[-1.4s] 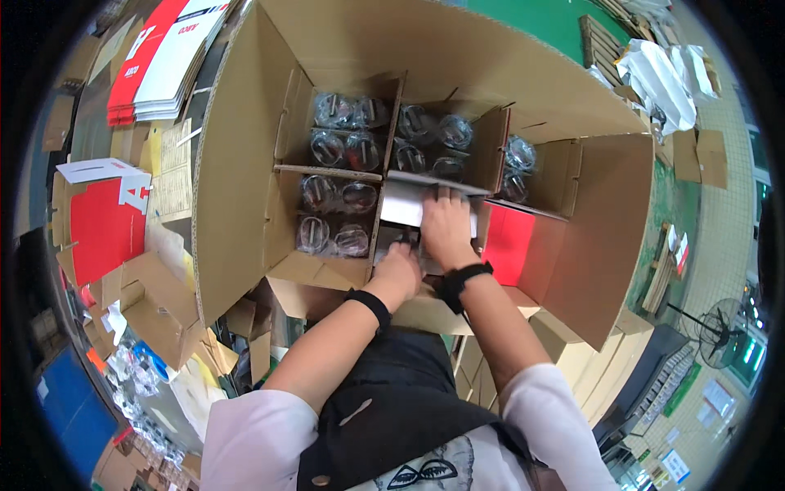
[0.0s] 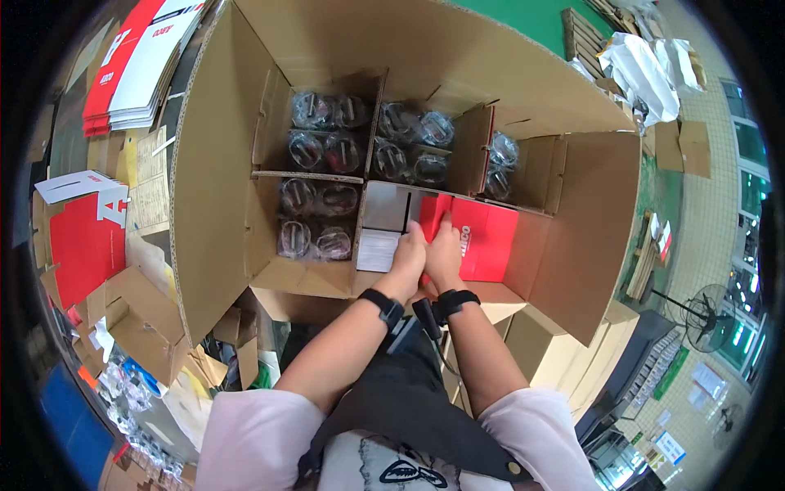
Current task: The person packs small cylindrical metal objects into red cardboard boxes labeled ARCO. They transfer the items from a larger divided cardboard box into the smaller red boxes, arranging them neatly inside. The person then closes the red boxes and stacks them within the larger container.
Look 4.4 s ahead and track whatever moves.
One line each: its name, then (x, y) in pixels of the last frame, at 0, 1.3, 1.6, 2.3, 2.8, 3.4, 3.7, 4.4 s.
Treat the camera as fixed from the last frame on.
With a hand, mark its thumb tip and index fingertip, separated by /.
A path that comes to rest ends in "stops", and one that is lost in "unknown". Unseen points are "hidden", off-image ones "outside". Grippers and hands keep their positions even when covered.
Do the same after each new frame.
left hand: (413, 219)/(428, 233) (377, 282)/(380, 281) (392, 237)/(370, 208) (403, 289)/(400, 259) (291, 317)/(290, 298) (312, 272)/(303, 266) (307, 243)/(299, 223) (329, 247)/(328, 214)
right hand: (415, 232)/(451, 209) (355, 225)/(365, 212) (397, 223)/(385, 228) (412, 266)/(409, 234) (375, 236)/(370, 194) (398, 241)/(397, 227) (319, 267)/(312, 223) (317, 235)/(313, 195)

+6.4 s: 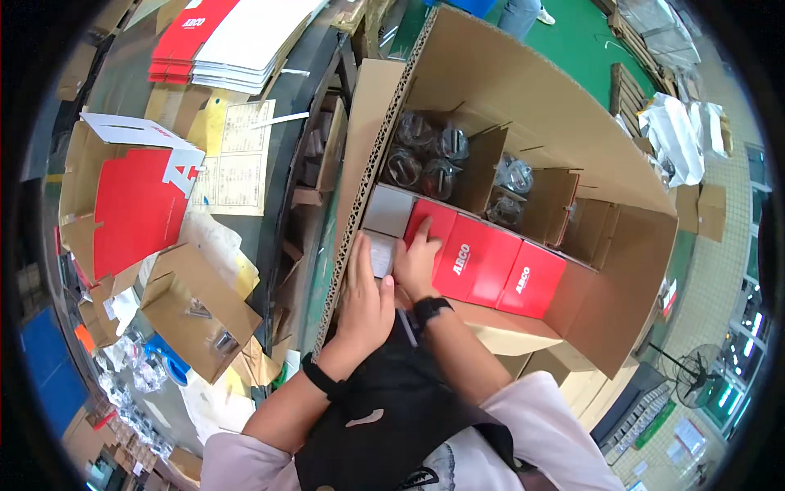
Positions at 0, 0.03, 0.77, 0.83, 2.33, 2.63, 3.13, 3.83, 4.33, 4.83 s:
red ARCO box: (402, 239) (402, 240) (403, 238) (400, 240) (426, 240) stops
left hand: (385, 273)/(369, 235) (385, 271)/(368, 234) (401, 238)/(377, 209) (407, 241)/(383, 210) (459, 153)/(454, 137) (450, 161)/(446, 145) (429, 175)/(426, 151) (433, 158)/(432, 163) (414, 158)/(417, 146) (409, 152)/(398, 127)
right hand: (403, 241)/(433, 218) (403, 241)/(431, 220) (426, 257)/(427, 244) (448, 271)/(447, 258) (443, 146)/(447, 132) (449, 138)/(456, 129) (468, 169)/(512, 147) (436, 146)/(459, 138) (426, 160)/(457, 144) (419, 159)/(450, 132)

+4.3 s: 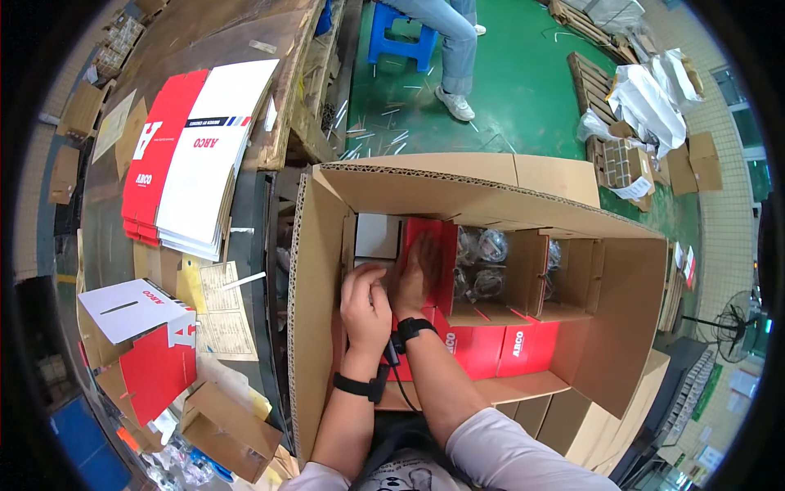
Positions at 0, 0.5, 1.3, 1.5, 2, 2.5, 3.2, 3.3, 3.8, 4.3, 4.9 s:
red ARCO box: (491, 269) (491, 269) (491, 269) (491, 269) (487, 270) (480, 267) (475, 266) (473, 266) (478, 266) (474, 264) (471, 267)
left hand: (374, 281)/(374, 267) (368, 275)/(352, 251) (388, 254)/(362, 234) (382, 253)/(361, 228) (397, 262)/(383, 230) (478, 289)/(469, 266) (475, 286)/(464, 263) (475, 288)/(463, 263) (473, 289)/(464, 256) (467, 256)/(470, 259) (427, 272)/(412, 256)
right hand: (397, 258)/(422, 233) (389, 259)/(411, 226) (394, 244)/(387, 238) (418, 316)/(414, 299) (471, 327)/(484, 308) (509, 247)/(506, 238) (485, 260)/(487, 235) (485, 264)/(481, 245) (513, 284)/(537, 259) (479, 262)/(501, 242) (441, 269)/(436, 262)

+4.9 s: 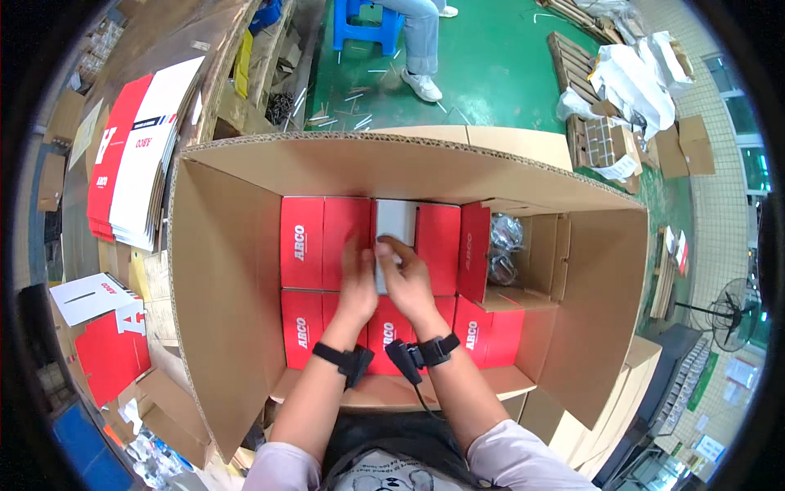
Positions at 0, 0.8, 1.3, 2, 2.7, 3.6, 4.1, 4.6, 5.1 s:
red ARCO box: (514, 253) (514, 257) (514, 257) (512, 244) (512, 256) (509, 253) (493, 250) (478, 327) (478, 327)
left hand: (366, 252)/(355, 235) (477, 276)/(474, 271) (511, 258)/(505, 248) (509, 279)/(506, 254) (515, 245)/(514, 251) (478, 254)/(456, 232) (492, 248)/(483, 217) (452, 330)/(450, 301) (317, 469)/(312, 443)
right hand: (382, 249)/(383, 243) (500, 267)/(508, 278) (541, 236)/(540, 225) (519, 245)/(528, 227) (520, 251)/(537, 234) (491, 244)/(479, 241) (514, 321)/(507, 314) (455, 387)/(456, 373) (396, 422)/(392, 398)

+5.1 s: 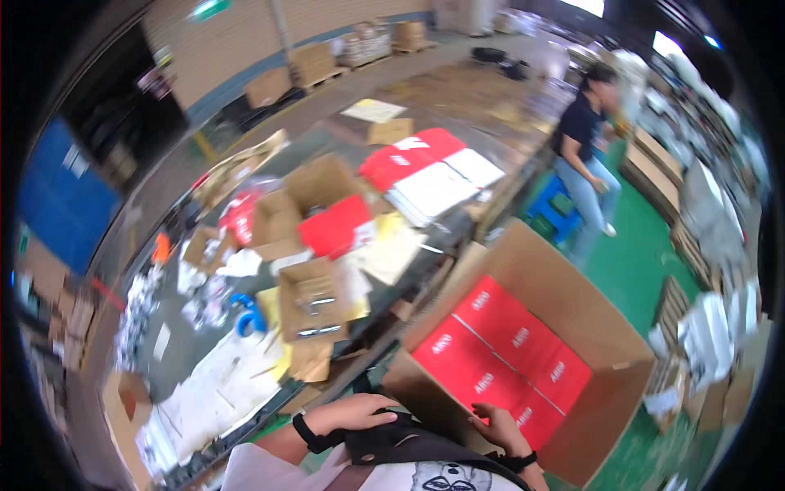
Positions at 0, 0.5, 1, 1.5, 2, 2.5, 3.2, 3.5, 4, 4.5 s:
red and white ARCO box: (325, 209) (322, 212) (348, 186) (211, 362) (161, 421) (163, 421) (157, 415) (163, 417) (182, 396) (190, 387)
pair of bagged metal cylinders: hidden hidden hidden hidden hidden (127, 335) (128, 355) (125, 352) (161, 388) (166, 392)
left hand: (394, 418)/(396, 406) (282, 385)/(287, 373) (270, 355)/(280, 350) (204, 403)/(220, 382) (158, 444)/(163, 433) (149, 447)/(143, 431) (143, 441)/(140, 427) (151, 448)/(142, 428) (167, 424)/(150, 399) (170, 419)/(158, 391)
right hand: (467, 421)/(470, 409) (300, 233)/(308, 206) (322, 207)/(329, 200) (222, 429)/(207, 423) (157, 453)/(154, 450) (134, 335)/(130, 331) (142, 358)/(131, 352) (128, 349)/(129, 342) (174, 393)/(180, 383) (162, 376)/(163, 357)

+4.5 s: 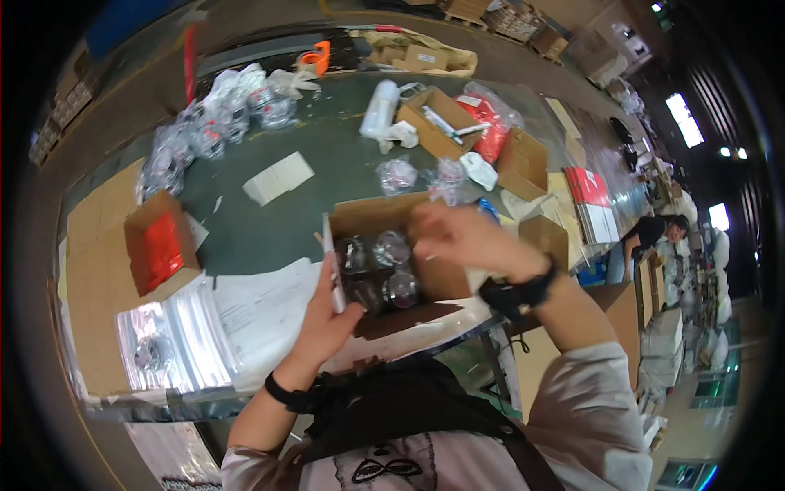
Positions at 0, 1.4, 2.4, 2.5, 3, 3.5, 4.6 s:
red and white ARCO box: (390, 264) (444, 260) (441, 262) (438, 258) (450, 250) (441, 259) (424, 268)
pair of bagged metal cylinders: (396, 269) (449, 258) (445, 268) (442, 263) (437, 261) (437, 261) hidden
left hand: (352, 310)/(333, 253) (439, 305)/(376, 270) (392, 296)/(385, 270) (388, 290)/(386, 274) (433, 291)/(433, 274) (457, 289)/(444, 276) (419, 287)/(414, 262)
right hand: (437, 250)/(434, 218) (448, 232)/(445, 226) (454, 282)/(461, 283) (454, 275)/(459, 276) (457, 237)/(456, 241) (518, 246)/(515, 227) (434, 296)/(432, 278)

